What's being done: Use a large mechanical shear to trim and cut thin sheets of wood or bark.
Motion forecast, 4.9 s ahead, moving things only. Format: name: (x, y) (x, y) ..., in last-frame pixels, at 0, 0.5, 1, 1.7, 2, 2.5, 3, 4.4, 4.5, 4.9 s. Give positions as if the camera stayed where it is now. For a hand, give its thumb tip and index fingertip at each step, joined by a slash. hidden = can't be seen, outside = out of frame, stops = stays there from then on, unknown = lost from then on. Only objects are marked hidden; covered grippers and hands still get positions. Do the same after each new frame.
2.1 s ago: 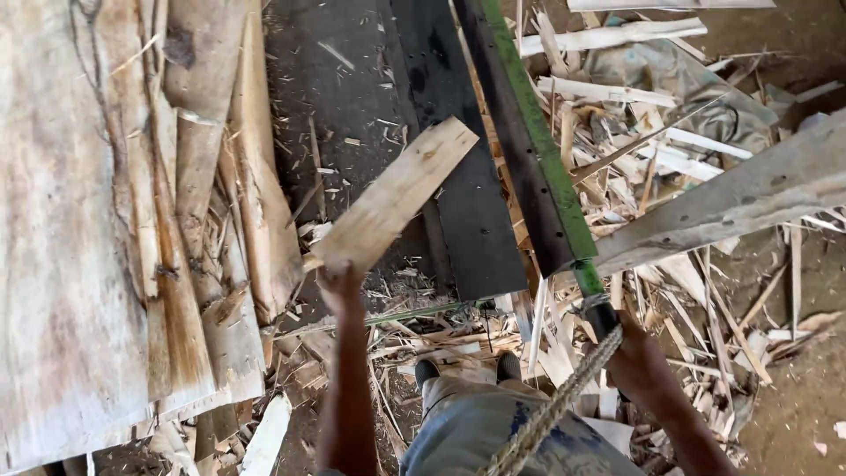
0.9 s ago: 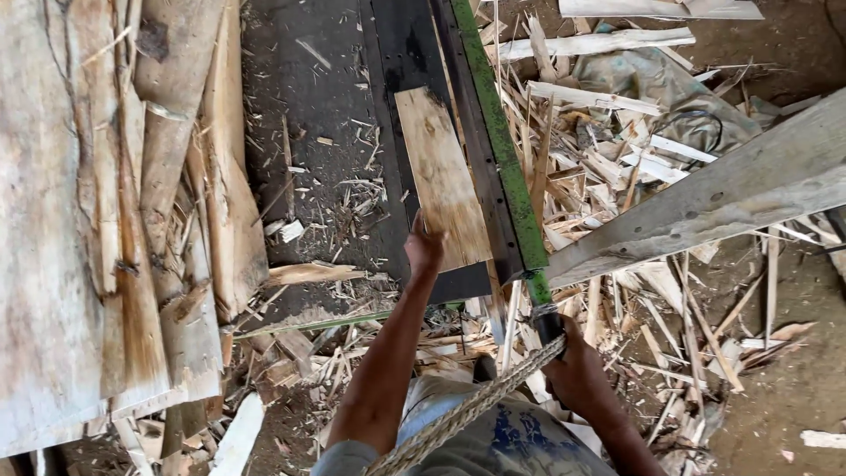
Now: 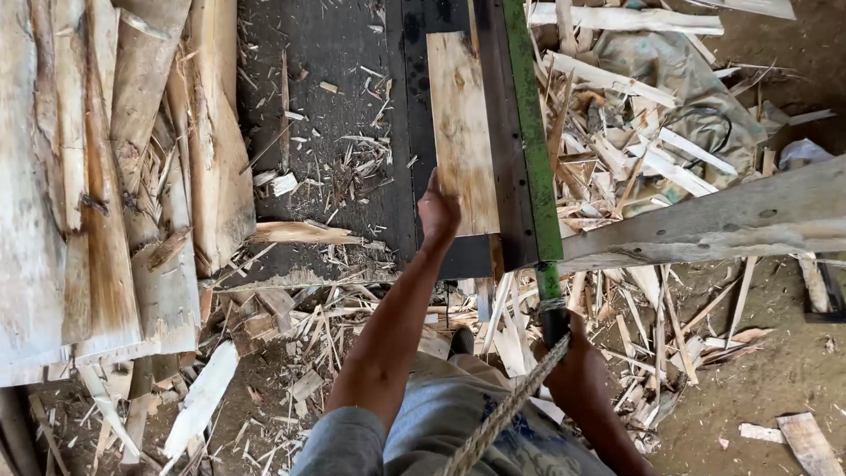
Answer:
short narrow wood veneer strip: (461, 135) (445, 141) (417, 175) (182, 276) (89, 325) outside hidden hidden hidden hidden
long brown-stained wood veneer sheet: (24, 192) (24, 192) (24, 192) (24, 192) (24, 192) (24, 192) (24, 192) outside outside outside
left hand: (455, 193)/(434, 167) (435, 202)/(425, 185) (406, 251)/(409, 240) (250, 334)/(242, 318) (178, 380)/(174, 365) (132, 460)/(125, 452) (174, 411)/(173, 394) (72, 312)/(53, 337) (68, 313)/(50, 340) (39, 337)/(42, 343)
right hand: (539, 345)/(560, 316) (520, 335)/(537, 319) (514, 346)/(529, 323) (459, 324)/(457, 310) (275, 340)/(280, 329) (31, 351)/(52, 325) (181, 384)/(181, 373) (156, 287)/(196, 243) (165, 282)/(206, 244) (165, 274)/(200, 242)

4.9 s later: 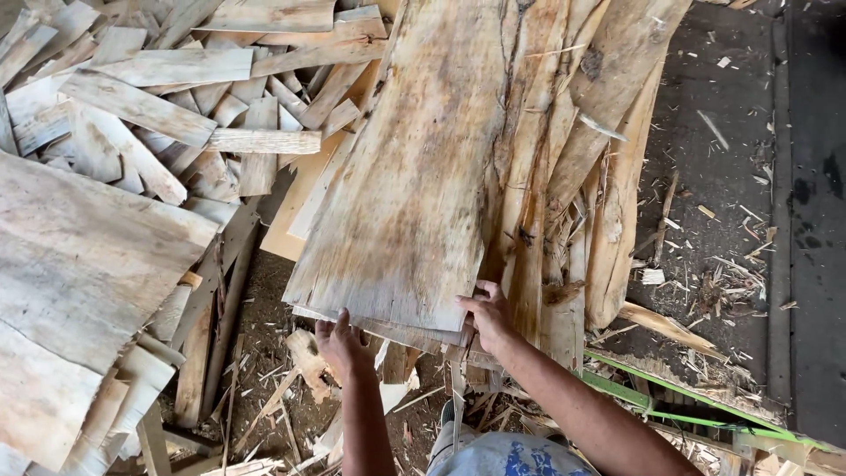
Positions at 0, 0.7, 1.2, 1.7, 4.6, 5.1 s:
long brown-stained wood veneer sheet: (423, 159) (455, 156) (459, 166) (616, 153) hidden (737, 265)
left hand: (343, 313)/(323, 317) (347, 333)/(336, 327) (399, 332)/(405, 328) (484, 324)/(489, 321) unknown
right hand: (458, 301)/(479, 283) (516, 289)/(521, 274) (525, 281)/(557, 263) (675, 316)/(692, 275) outside outside

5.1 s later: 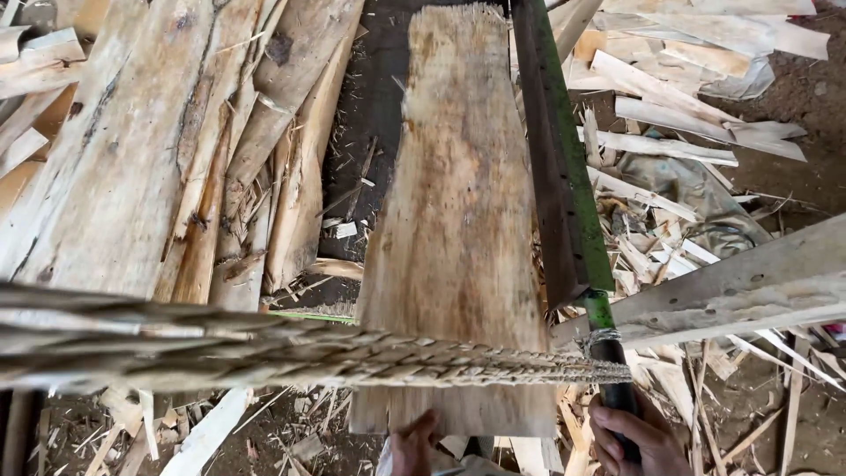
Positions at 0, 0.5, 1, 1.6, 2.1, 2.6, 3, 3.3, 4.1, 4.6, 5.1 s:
long brown-stained wood veneer sheet: (456, 212) (461, 182) (456, 172) (455, 171) (460, 172) (441, 184) (445, 203) (446, 210) (406, 169) (386, 214) (400, 212)
green shear blade lever with black handle: (558, 159) (553, 160) (538, 163) (538, 179) (538, 192) (552, 190) (570, 172) (570, 172) (570, 172) (570, 172) (574, 165)
left hand: (430, 420)/(434, 418) (433, 369)/(434, 352) (438, 331)/(441, 327) (445, 314)/(442, 306) (450, 318)/(449, 313) (422, 361)/(419, 366) (398, 442)/(401, 437) (415, 412)/(422, 408) (341, 374)/(367, 380) (290, 334)/(321, 332) (330, 363)/(338, 338)
right hand: (598, 414)/(594, 400) (579, 405)/(585, 389) (565, 410)/(574, 384) (545, 416)/(560, 396) (532, 409)/(545, 393) (569, 409)/(577, 389) (513, 394)/(508, 383) (481, 368)/(496, 336) (343, 342)/(362, 295) (567, 388)/(553, 378) (634, 411)/(621, 384)

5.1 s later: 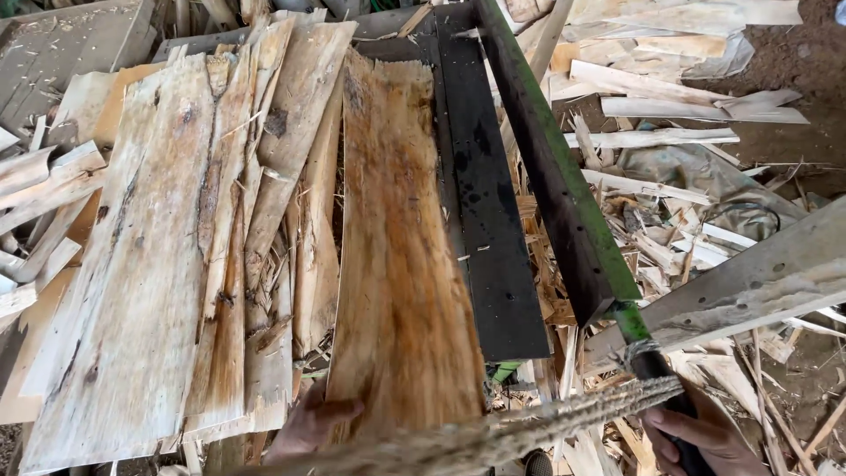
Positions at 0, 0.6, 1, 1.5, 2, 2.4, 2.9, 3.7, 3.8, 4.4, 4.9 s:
long brown-stained wood veneer sheet: (399, 245) (424, 235) (437, 233) (455, 223) (463, 199) (463, 204) (465, 206) (459, 195) (458, 195) (447, 206) (449, 225)
green shear blade lever with black handle: (558, 178) (556, 184) (564, 180) (561, 180) (553, 178) (550, 184) (544, 197) (538, 206) (539, 204) (531, 208) (540, 186)
left hand: (350, 401)/(355, 376) (378, 386)/(378, 381) (391, 360)/(395, 321) (422, 360)/(415, 325) (436, 332)/(430, 303) (435, 333)/(427, 302) (436, 328)/(430, 299) (436, 293)/(427, 267) (435, 293)/(426, 265) (424, 302)/(417, 278) (417, 360)/(414, 338)
right hand: (653, 413)/(638, 387) (648, 416)/(634, 391) (656, 411)/(637, 386) (638, 407)/(626, 392) (626, 407)/(619, 381) (626, 403)/(620, 380) (599, 418)/(603, 387) (592, 425)/(597, 391) (595, 420)/(603, 391) (590, 429)/(589, 403) (612, 405)/(609, 402)

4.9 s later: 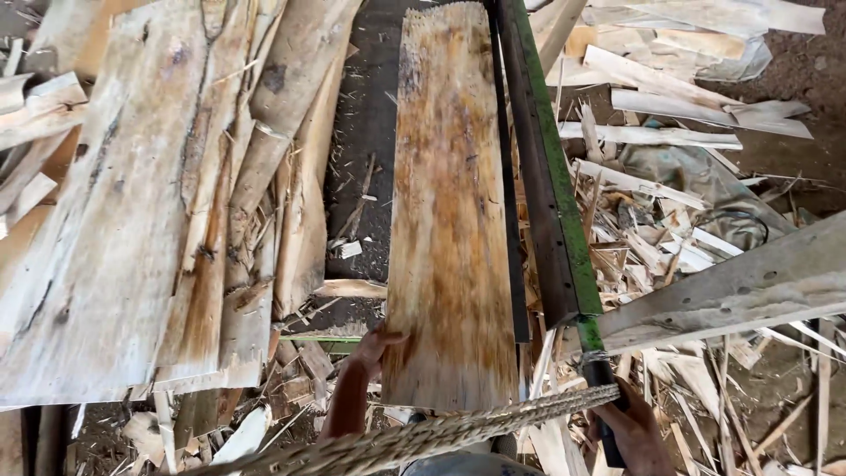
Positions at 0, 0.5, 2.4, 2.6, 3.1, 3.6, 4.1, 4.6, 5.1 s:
long brown-stained wood veneer sheet: (449, 205) (410, 223) (337, 275) (273, 255) (330, 259) (291, 245) (299, 247) (314, 224) (326, 209)
green shear blade lever with black handle: (545, 172) (547, 192) (575, 178) (575, 178) (575, 178) (575, 178) (555, 194) (554, 201) (564, 202)
left hand: (406, 337)/(405, 315) (366, 310)/(358, 288) unknown
right hand: (594, 396)/(591, 392) (611, 418)/(600, 395) (388, 268)/(385, 268) (380, 276)/(367, 268) (373, 287)/(369, 288) (535, 365)/(519, 352) (600, 399)/(614, 349) (590, 399)/(601, 349) (589, 395)/(605, 349)

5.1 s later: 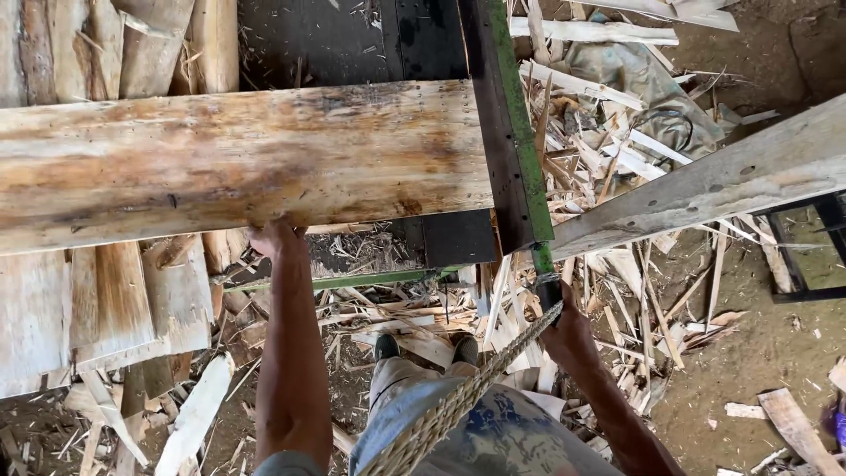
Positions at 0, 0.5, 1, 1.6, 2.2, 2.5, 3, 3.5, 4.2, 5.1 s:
long brown-stained wood veneer sheet: (231, 165) (230, 151) (221, 128) (231, 120) (227, 124) (222, 125) (209, 125) (193, 136) stops
green shear blade lever with black handle: (508, 126) (507, 128) (487, 115) (478, 119) (486, 105) (492, 103) (493, 99) (494, 89) (478, 101) (494, 120)
left hand: (285, 219)/(247, 216) (269, 207)/(238, 208) (251, 174)/(235, 175) (267, 163)/(246, 179) (335, 163)/(342, 165) (339, 164)/(336, 165) (341, 165)/(343, 168) (542, 247)/(557, 243) (589, 298)/(541, 296) (610, 295)/(598, 282)
right hand: (546, 328)/(560, 280) (542, 321)/(556, 277) (537, 331)/(559, 289) (524, 322)/(541, 283) (529, 335)/(547, 289) (533, 332)/(546, 288) (530, 327)/(549, 289) (534, 322)/(553, 289) (512, 320)/(517, 305) (540, 323)/(556, 306)

